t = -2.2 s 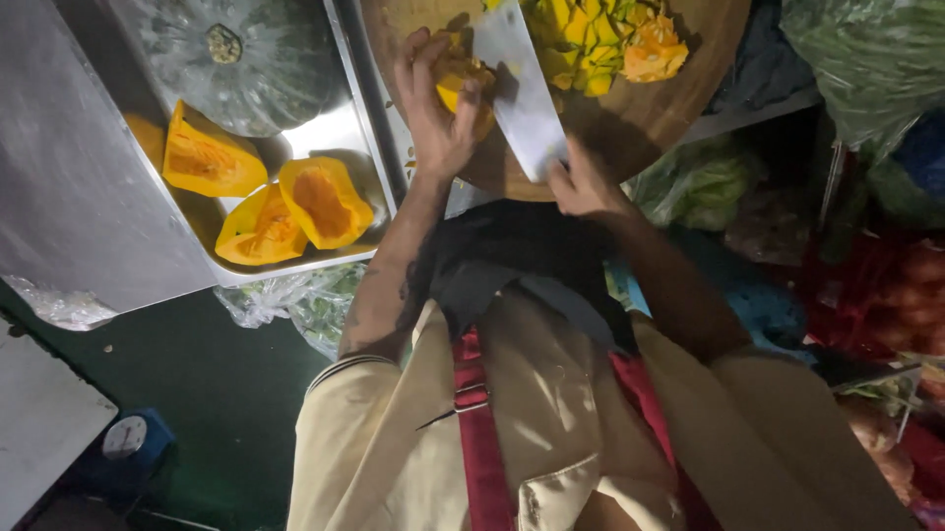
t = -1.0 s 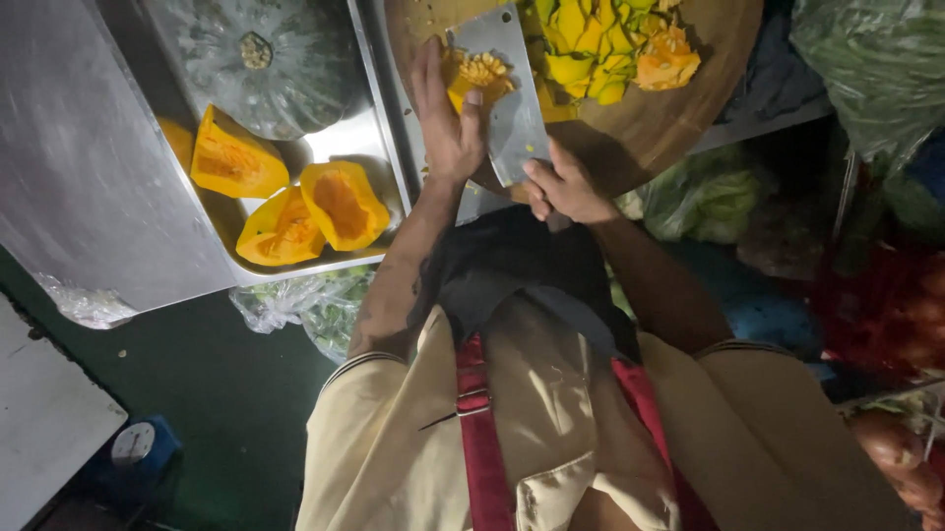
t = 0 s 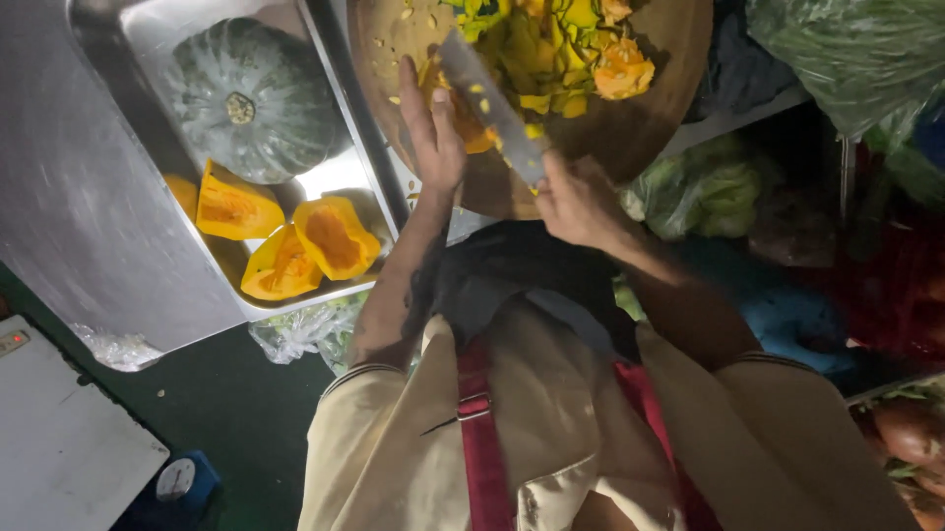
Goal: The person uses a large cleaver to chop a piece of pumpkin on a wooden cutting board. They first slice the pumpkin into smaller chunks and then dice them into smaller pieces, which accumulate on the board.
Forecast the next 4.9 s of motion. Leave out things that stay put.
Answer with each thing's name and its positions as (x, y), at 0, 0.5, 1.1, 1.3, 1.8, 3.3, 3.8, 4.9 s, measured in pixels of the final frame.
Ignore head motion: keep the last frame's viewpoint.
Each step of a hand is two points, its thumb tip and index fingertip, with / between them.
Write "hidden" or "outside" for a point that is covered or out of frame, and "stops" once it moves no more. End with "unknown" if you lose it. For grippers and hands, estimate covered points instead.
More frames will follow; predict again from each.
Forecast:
large steel cleaver: (493, 109) (490, 105) (542, 115) (535, 131) (521, 154) (444, 140) (421, 102) (525, 147)
peeled pumpkin piece: (461, 109) (443, 100) (437, 157) (451, 137) (454, 94) (343, 140) (373, 151) (443, 111)
left hand: (438, 97)/(403, 61) (454, 100)/(404, 61) (422, 96)/(431, 43) (489, 82)/(442, 69) (448, 111)/(435, 55) (326, 158)/(307, 126) (350, 172)/(322, 141) (460, 115)/(415, 85)
right hand: (543, 187)/(549, 173) (537, 174)/(524, 151) (571, 193)/(581, 185) (570, 200)/(580, 184) (587, 218)/(580, 200) (493, 188)/(496, 180) (466, 163)/(455, 133) (573, 201)/(587, 198)

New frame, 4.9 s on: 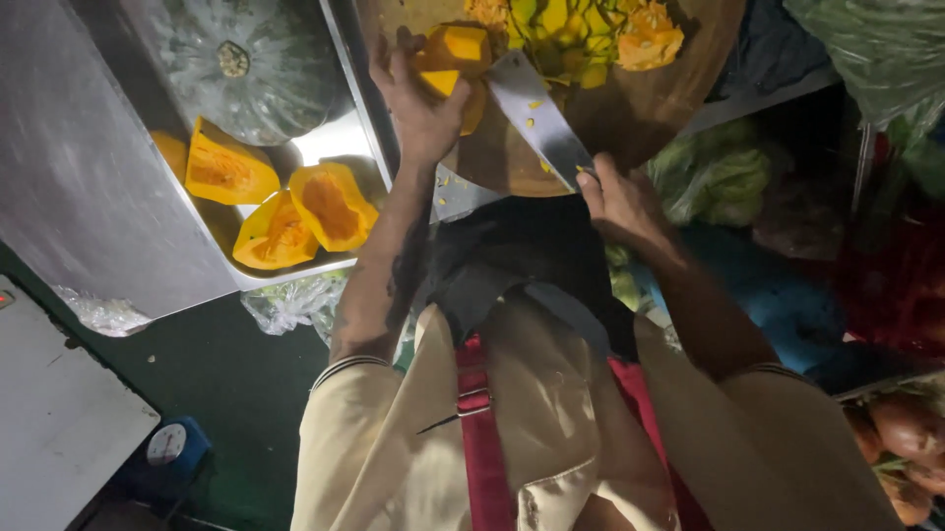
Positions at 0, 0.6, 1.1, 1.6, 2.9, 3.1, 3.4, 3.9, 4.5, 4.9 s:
large steel cleaver: (537, 118) (493, 127) (513, 105) (507, 93) (538, 97) (536, 94) (518, 91) (528, 118) (517, 100) (495, 97)
peeled pumpkin piece: (452, 74) (455, 66) (452, 44) (463, 46) (469, 41) (467, 41) (461, 38) (468, 45) (460, 46) (451, 37)
left hand: (470, 78)/(423, 42) (406, 63)/(415, 39) (414, 54)/(423, 21) (421, 45)/(426, 22) (439, 28)/(443, 7) (441, 34)/(444, 9) (439, 31)/outside (430, 31)/(441, 3) (425, 40)/(438, 7) (419, 36)/(424, 3)
right hand: (584, 179)/(599, 177) (561, 186)/(562, 179) (554, 175)/(556, 164) (565, 171)/(568, 163) (586, 153)/(590, 148) (584, 157)/(587, 152) (555, 169)/(567, 126) (572, 186)/(579, 170) (552, 170)/(556, 168) (540, 169)/(541, 170)

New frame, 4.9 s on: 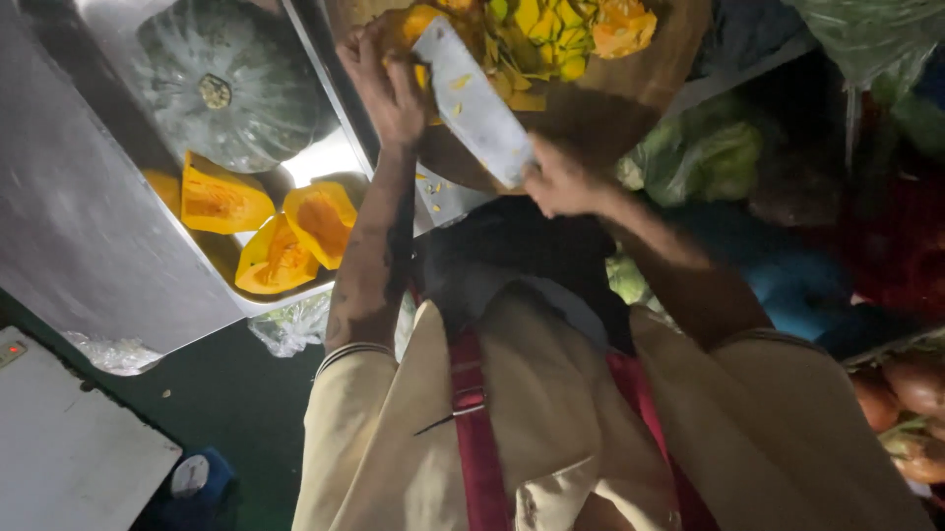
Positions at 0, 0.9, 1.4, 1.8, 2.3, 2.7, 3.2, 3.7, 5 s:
large steel cleaver: (472, 103) (478, 140) (456, 46) (542, 154) (526, 117) (460, 90) (467, 80) (489, 84) (495, 96)
peeled pumpkin piece: (422, 50) (363, 70) (402, 87) (426, 94) (413, 82) (411, 68) (418, 60) (420, 66) (409, 84)
left hand: (390, 53)/(392, 20) (342, 77)/(300, 24) (400, 96)/(340, 34) (422, 90)/(413, 55) (443, 113)/(355, 71) (426, 90)/(366, 46) (394, 66)/(384, 42) (385, 68)/(381, 57) (404, 55)/(379, 25)
right hand: (525, 170)/(526, 170) (541, 172)/(557, 171) (492, 88)/(495, 83) (609, 201)/(614, 175) (582, 172)/(595, 170) (535, 142)/(535, 125) (525, 173)/(516, 136) (543, 156)/(545, 140) (540, 160)/(551, 155)

